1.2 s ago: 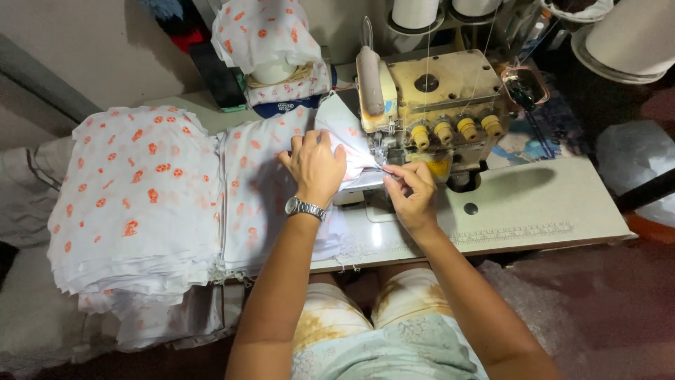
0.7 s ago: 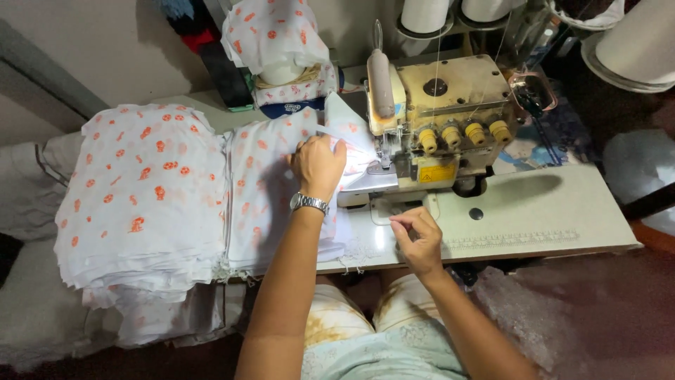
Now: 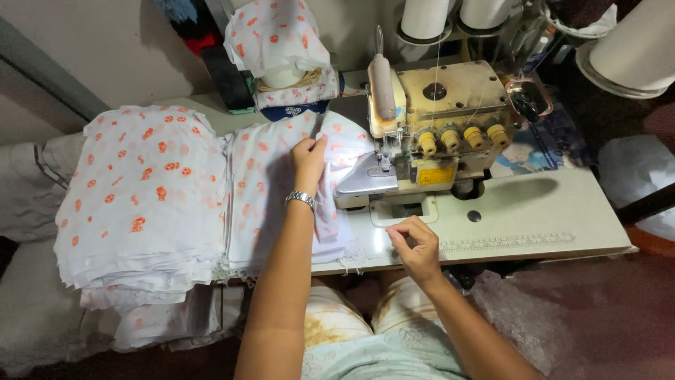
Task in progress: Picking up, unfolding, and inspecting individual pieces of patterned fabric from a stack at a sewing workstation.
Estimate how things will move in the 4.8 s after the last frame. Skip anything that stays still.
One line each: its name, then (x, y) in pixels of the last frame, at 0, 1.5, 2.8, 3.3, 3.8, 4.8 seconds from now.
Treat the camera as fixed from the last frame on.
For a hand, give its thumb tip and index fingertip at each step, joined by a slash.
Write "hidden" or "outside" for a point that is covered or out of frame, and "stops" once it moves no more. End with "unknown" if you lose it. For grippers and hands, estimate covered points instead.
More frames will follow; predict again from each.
white fabric piece with orange print: (340, 158) (393, 213) (373, 250) (349, 250) (319, 280) (165, 106)
left hand: (321, 142)/(323, 151) (373, 234)/(371, 232) (294, 238)/(300, 229) (248, 219)/(249, 214) (227, 269)/(224, 279) (68, 121)/(85, 126)
right hand: (388, 230)/(386, 230) (408, 183)/(407, 176) (449, 192)/(447, 192) (444, 191)/(438, 188) (449, 266)/(437, 272) (251, 118)/(250, 119)

